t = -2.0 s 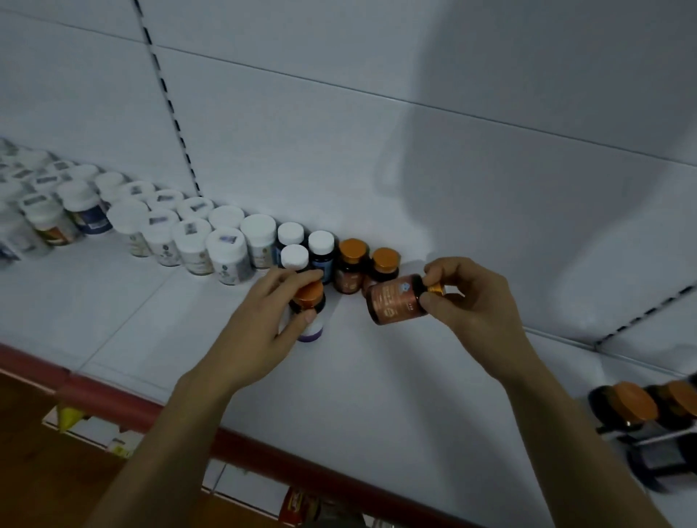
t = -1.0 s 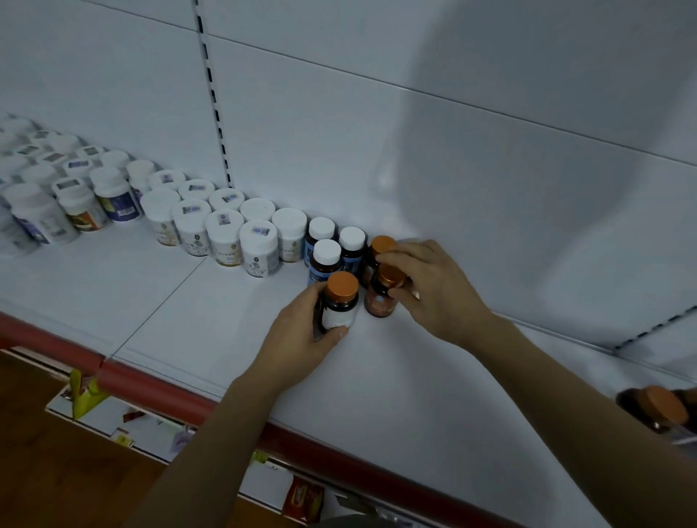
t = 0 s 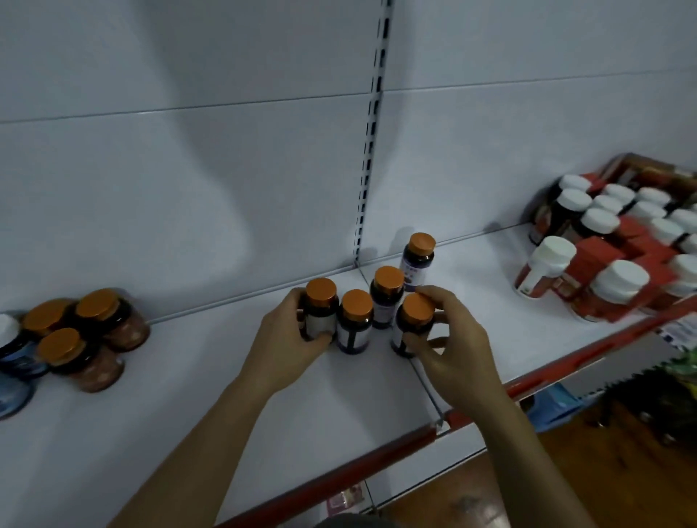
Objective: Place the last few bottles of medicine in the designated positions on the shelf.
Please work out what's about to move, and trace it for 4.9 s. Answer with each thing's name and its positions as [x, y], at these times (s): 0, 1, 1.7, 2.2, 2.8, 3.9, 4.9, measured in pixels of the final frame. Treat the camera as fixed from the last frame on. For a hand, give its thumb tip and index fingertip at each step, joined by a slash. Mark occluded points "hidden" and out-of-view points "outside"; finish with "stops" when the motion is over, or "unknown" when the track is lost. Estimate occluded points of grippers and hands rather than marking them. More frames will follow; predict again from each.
small red medicine box: [585, 268] [585, 268] [585, 268] [585, 268] [540, 186] [135, 385] [121, 385]
small red medicine box: hidden hidden hidden [669, 267] [661, 231] [229, 300] [144, 294]
white bottle with red label: [543, 268] [543, 268] [527, 266] [523, 263] [519, 259] stops
white bottle with red label: [609, 291] [628, 285] [613, 290] [592, 294] stops
left hand: [332, 334]/[323, 297] [448, 245]/[461, 228] [535, 255]/[544, 241] [572, 261]/[588, 227] [539, 200]/[534, 150] [150, 390]/[117, 337] [141, 415]/[100, 354]
right hand: [406, 338]/[417, 291] [616, 263]/[634, 234] [610, 295]/[613, 259] [654, 270]/[640, 250] [650, 251]/[647, 198] [242, 298]/[258, 250] [120, 407]/[110, 352]

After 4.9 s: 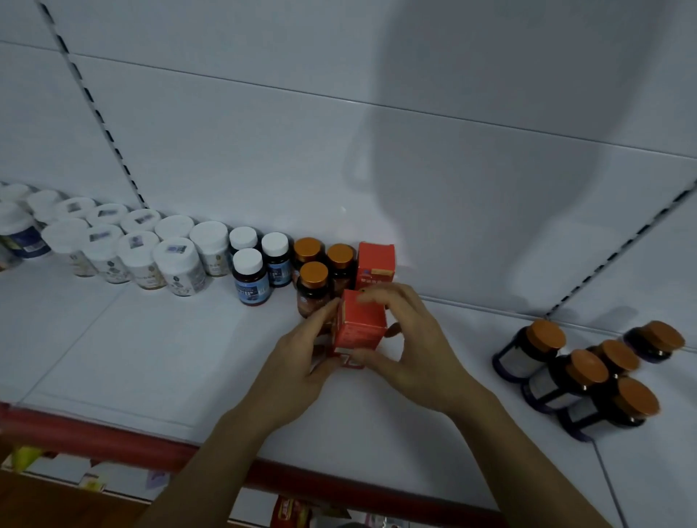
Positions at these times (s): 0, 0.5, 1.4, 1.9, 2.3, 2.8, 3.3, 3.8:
small red medicine box: [358, 327] [380, 313] [368, 302] stops
left hand: [342, 356]/[341, 294] [339, 353]/[334, 328] [331, 359]/[337, 346] [327, 363]/[336, 350] [456, 389]/[468, 378] outside outside outside
right hand: [353, 344]/[360, 297] [380, 325]/[392, 281] [359, 320]/[385, 281] [361, 324]/[378, 292] [598, 340]/[596, 308] outside outside outside

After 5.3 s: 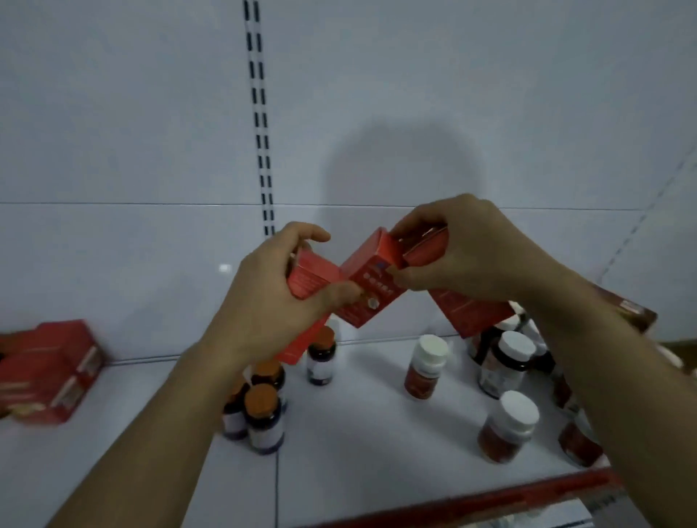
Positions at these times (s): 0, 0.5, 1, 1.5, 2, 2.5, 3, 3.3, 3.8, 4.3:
small red medicine box: [33, 390] [33, 390] [33, 390] [33, 390] [33, 390] [33, 390] [26, 393] [16, 394] [49, 387] outside
small red medicine box: [460, 285] [39, 396] [66, 404] [55, 401] [85, 366] [77, 354] [81, 335] stops
small red medicine box: [370, 278] [31, 422] outside outside outside outside outside outside outside [68, 347]
small red medicine box: [305, 302] outside outside outside outside outside outside outside outside outside
left hand: [351, 283]/[331, 237] outside outside outside outside outside outside outside outside outside
right hand: [390, 276]/[388, 238] outside [66, 413]/[41, 375] [27, 406]/[76, 379] [96, 365]/[91, 336] [90, 353]/[83, 328] [15, 404]/[18, 379] outside/[13, 392] [39, 392]/[50, 368] [38, 327]/[71, 306]

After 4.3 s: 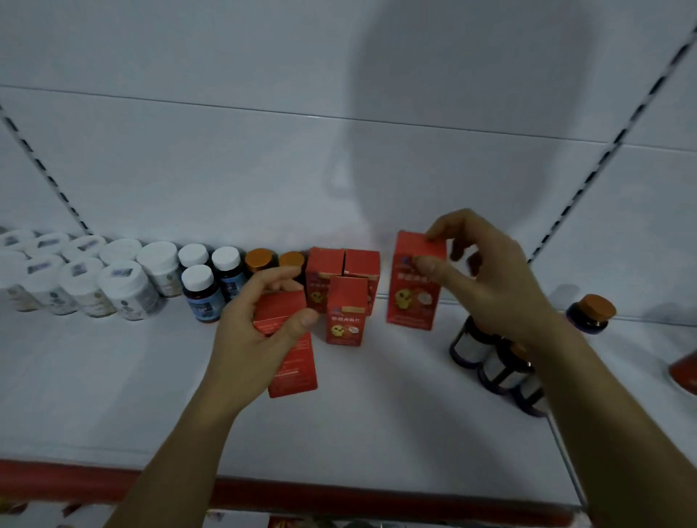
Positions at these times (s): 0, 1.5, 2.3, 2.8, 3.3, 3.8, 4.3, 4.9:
purple-label bottle with orange cap: [474, 343] [474, 343] [474, 343] [481, 334] [448, 344] [436, 360] [436, 351] [444, 346]
purple-label bottle with orange cap: [505, 367] [505, 367] [505, 367] [516, 358] [509, 299] [476, 293] [424, 286] [424, 284]
small red medicine box: [416, 280] [396, 272] stops
small red medicine box: [286, 342] [385, 312] [383, 309] stops
left hand: [310, 312]/[301, 270] [342, 318]/[344, 275] [340, 318]/[344, 273] [488, 361]/[481, 292] [466, 343]/[457, 308] [459, 322]/[439, 319] [458, 370]/[450, 331] [465, 376]/[444, 321]
right hand: [421, 258]/[429, 239] [371, 326]/[400, 282] [378, 327]/[417, 277] [514, 350]/[504, 316] [513, 245]/[514, 257] [485, 266]/[476, 259] [432, 280]/[418, 255] [463, 345]/[446, 320]

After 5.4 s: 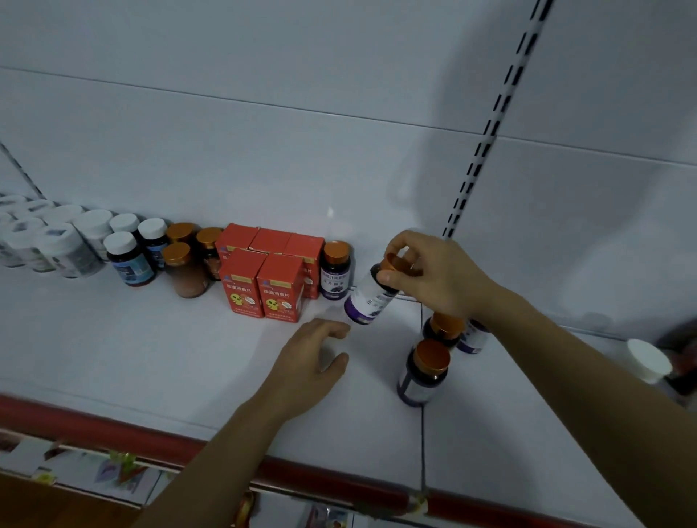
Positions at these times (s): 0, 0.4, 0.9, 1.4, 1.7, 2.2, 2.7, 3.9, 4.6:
purple-label bottle with orange cap: [374, 292] [364, 276] [365, 267] stops
purple-label bottle with orange cap: [443, 328] [443, 328] [441, 327] [423, 330] [391, 324] [392, 278] [395, 271] stops
purple-label bottle with orange cap: [424, 372] [424, 372] [424, 372] [363, 330] [332, 329] [334, 324] [330, 318] [327, 333] [384, 307]
purple-label bottle with orange cap: [474, 335] [474, 335] [474, 335] [474, 335] [474, 335] [474, 335] [471, 321] [342, 286] [344, 290]
left hand: [344, 353]/[348, 329] [337, 357]/[346, 340] [402, 392]/[386, 335] [375, 346]/[382, 315] [344, 344]/[350, 311] [340, 347]/[344, 324] [340, 340]/[348, 307] [332, 358]/[342, 321] [335, 343]/[343, 324]
right hand: [380, 272]/[385, 258] [354, 270]/[382, 262] [430, 284]/[418, 278] [450, 322]/[449, 305] [420, 313]/[415, 301] [393, 269]/[393, 246] [475, 318]/[470, 292] [345, 275]/[344, 248] [371, 273]/[394, 275]

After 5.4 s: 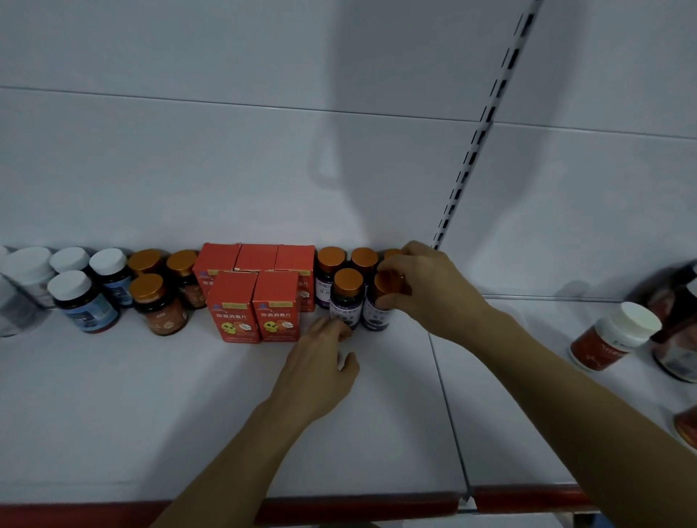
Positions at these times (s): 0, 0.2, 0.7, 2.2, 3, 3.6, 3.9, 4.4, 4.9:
white bottle with red label: [613, 337] [613, 337] [613, 337] [416, 347] [403, 341] [489, 314] [450, 325] [421, 330] [449, 327]
white bottle with red label: [687, 425] [687, 425] [687, 425] [466, 271] [442, 279] [484, 280] [484, 280] [462, 282] [474, 265]
left hand: [352, 349]/[351, 331] [350, 348]/[350, 327] [427, 373]/[427, 356] [439, 355]/[422, 332] [432, 356]/[405, 326] [468, 363]/[435, 307] [459, 357]/[442, 315] [436, 362]/[416, 324] [468, 357]/[433, 319]
right hand: [379, 303]/[377, 269] [376, 300]/[381, 267] [481, 343]/[483, 318] [466, 272]/[453, 239] [456, 277]/[436, 240] [493, 286]/[482, 274] [481, 256]/[473, 240] [455, 280]/[448, 253] [448, 305]/[433, 276]

